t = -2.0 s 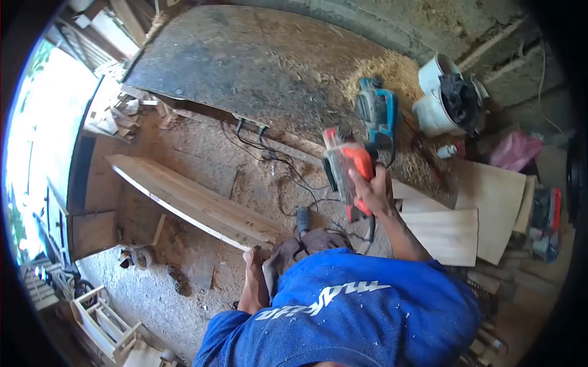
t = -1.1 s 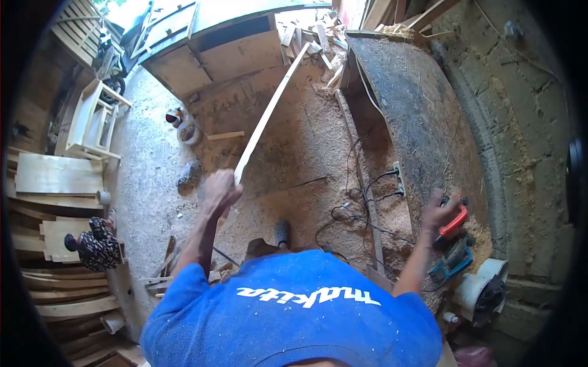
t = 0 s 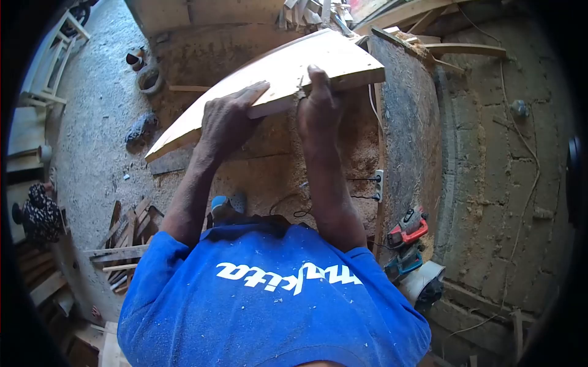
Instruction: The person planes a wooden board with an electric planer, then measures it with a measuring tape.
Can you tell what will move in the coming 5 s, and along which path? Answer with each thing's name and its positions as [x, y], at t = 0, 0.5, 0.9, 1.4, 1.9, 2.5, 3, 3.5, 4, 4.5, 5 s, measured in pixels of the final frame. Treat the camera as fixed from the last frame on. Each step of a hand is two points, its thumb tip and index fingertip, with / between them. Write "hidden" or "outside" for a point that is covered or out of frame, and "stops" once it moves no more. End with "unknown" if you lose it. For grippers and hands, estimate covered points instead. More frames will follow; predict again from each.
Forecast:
red electric planer: [408, 228] [408, 228] [408, 228] [408, 228] [408, 228] [408, 228] [380, 247] [303, 252] [296, 234] [290, 195] [287, 179]
wide wooden board: [271, 81] [277, 81] [279, 79] [305, 133] [297, 158] [290, 172] [283, 176] [280, 186] [277, 181] [284, 229] [275, 135]
left hand: [263, 108]/[268, 85] [258, 110]/[266, 82] [261, 111]/[269, 82] [290, 159]/[296, 146] [301, 199]/[291, 179] [302, 215]/[288, 201] [286, 218]/[295, 223] [279, 221]/[289, 227] [279, 221]/[289, 228] [281, 222]/[290, 228] [289, 226]/[279, 215]
right hand: [307, 70]/[327, 62] [310, 68]/[329, 59] [310, 69]/[332, 59] [304, 181]/[307, 170] [295, 241]/[300, 224] [423, 223]/[421, 224] [384, 260]/[388, 252] [304, 271]/[309, 268] [296, 250]/[301, 247] [289, 203]/[293, 202] [287, 184]/[290, 180]

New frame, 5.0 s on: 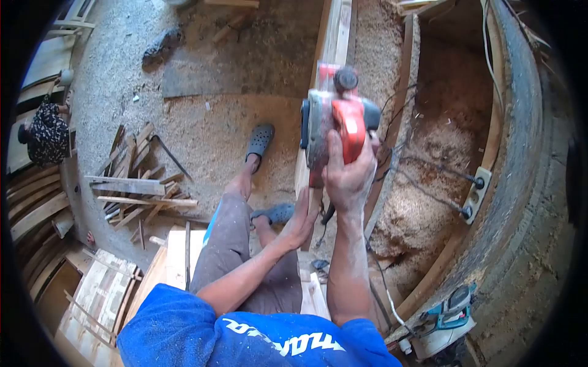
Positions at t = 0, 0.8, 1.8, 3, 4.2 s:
red electric planer: [337, 124] outside outside outside [331, 225]
wide wooden board: [333, 50] [319, 118] [328, 30] [334, 17] [321, 141]
left hand: [316, 215]/[305, 190] [317, 219]/[307, 184] [334, 80]/[317, 71] [334, 84]/[318, 72] [310, 203]/[316, 212]
right hand: [334, 133]/[345, 128] outside outside outside [318, 254]/[328, 250]

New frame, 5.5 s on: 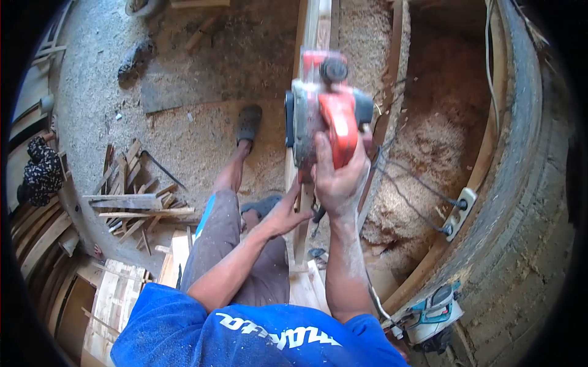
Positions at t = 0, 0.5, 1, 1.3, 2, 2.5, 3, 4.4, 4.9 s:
red electric planer: [326, 114] outside hidden hidden hidden hidden [517, 292] [373, 356] [381, 349]
wide wooden board: [315, 32] [302, 128] [309, 65] [314, 44] [319, 27] [316, 14] [324, 59] [380, 138] [368, 124]
left hand: [311, 216]/[300, 177] [311, 214]/[296, 172] [309, 216]/[294, 174] [308, 214]/[292, 175] [309, 214]/[298, 195] [317, 215]/[300, 178] [317, 227]/[302, 202] [142, 189]/[193, 32] [81, 219]/[83, 47]
right hand: [318, 137]/[330, 138] [316, 7]/[329, 14] outside unknown

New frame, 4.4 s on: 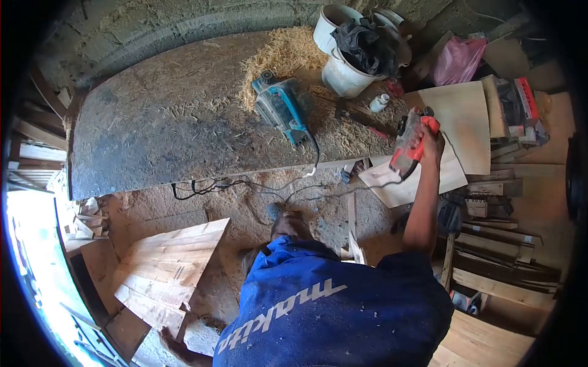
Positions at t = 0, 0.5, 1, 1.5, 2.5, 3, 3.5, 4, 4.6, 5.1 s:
red electric planer: [413, 140] [406, 121] hidden hidden hidden [387, 155] stops
wide wooden board: [167, 271] [167, 272] [149, 289] [129, 325] [79, 322] [79, 326] [83, 330] [78, 324] outside outside
left hand: [159, 327]/[157, 321] [170, 336]/[159, 332] [156, 343]/[157, 339] outside/[136, 359] unknown
right hand: [420, 122]/[419, 124] [398, 102]/[393, 101] [258, 154]/[257, 130] [130, 277]/[104, 264] [67, 309]/[66, 306] [69, 326]/[69, 323] [73, 336]/[73, 334] unknown

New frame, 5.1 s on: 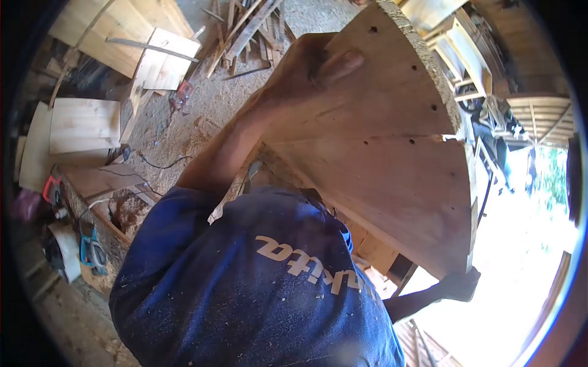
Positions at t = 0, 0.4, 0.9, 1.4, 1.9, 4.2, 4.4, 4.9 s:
wide wooden board: [386, 151] [418, 176] [442, 205] [443, 210] [437, 224] hidden [229, 334] [219, 311]
left hand: [368, 62]/[355, 65] [424, 91]/[401, 90] [429, 152]/[422, 138] [413, 140]/[406, 131] [397, 117]/[395, 107] unknown
right hand: [473, 269]/[468, 268] [476, 274]/[465, 273] [475, 279]/[467, 271] [455, 307]/[446, 300] [445, 317]/[437, 311] unknown

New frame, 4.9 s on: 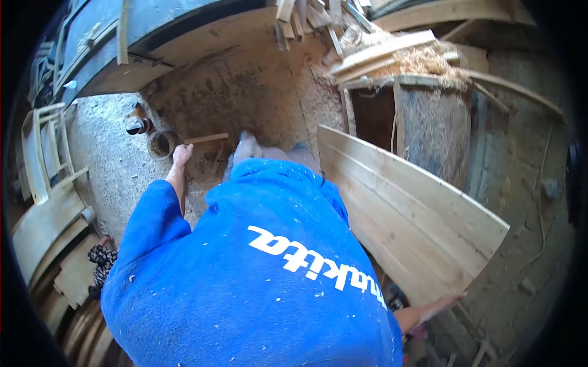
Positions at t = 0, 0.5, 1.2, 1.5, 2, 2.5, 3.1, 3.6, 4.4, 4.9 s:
rectangular wooden frame: [94, 23] [94, 23] [94, 23] [94, 23] [93, 17] [92, 23] [89, 23] [93, 25] [87, 19] outside
left hand: [193, 143]/[188, 149] [227, 129]/[224, 130] [129, 103]/[131, 106] [91, 45]/[84, 54] [98, 39]/[94, 41] [86, 47]/[92, 50] [110, 9]/[104, 11] [130, 3]/[123, 0] [126, 2]/outside outside
right hand: [474, 285]/[469, 286] [477, 275]/[498, 276] outside outside unknown

